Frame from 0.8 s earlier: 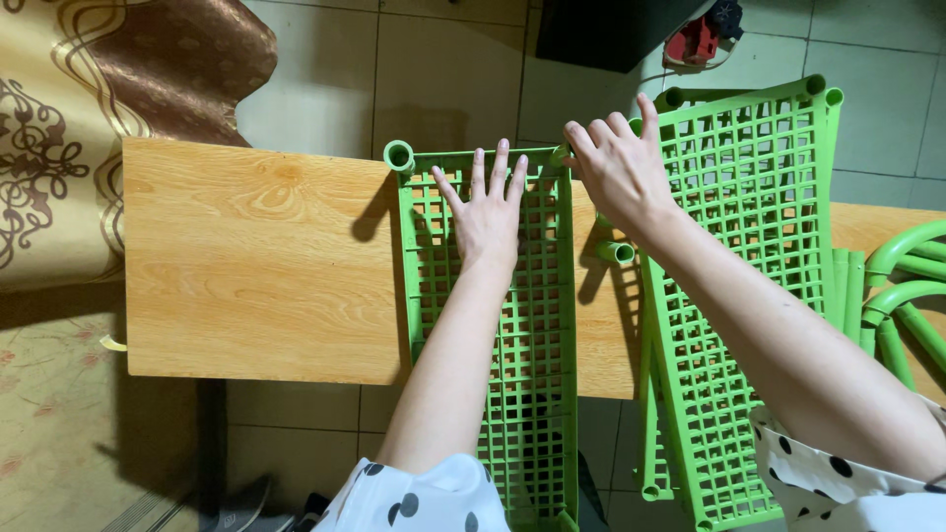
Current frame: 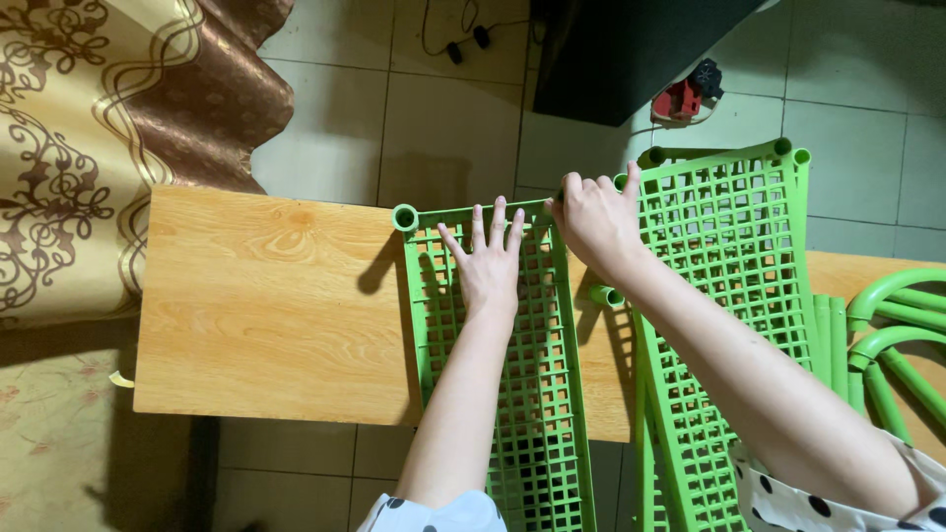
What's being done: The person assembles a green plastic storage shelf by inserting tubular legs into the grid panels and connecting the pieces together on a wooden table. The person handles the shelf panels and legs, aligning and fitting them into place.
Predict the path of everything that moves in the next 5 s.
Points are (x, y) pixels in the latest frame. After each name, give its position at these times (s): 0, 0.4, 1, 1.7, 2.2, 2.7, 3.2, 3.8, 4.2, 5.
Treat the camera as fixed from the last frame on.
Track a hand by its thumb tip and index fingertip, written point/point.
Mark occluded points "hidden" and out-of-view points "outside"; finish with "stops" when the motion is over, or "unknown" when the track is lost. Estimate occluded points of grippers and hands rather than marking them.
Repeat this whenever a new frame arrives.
right hand: (551, 201)/(574, 194) (555, 209)/(571, 199) (557, 207)/(573, 192) (559, 208)/(570, 198) (553, 200)/(577, 201) (567, 211)/(574, 201) (560, 208)/(569, 196) (557, 205)/(583, 200) (583, 214)/(576, 199) (575, 212)/(574, 199)

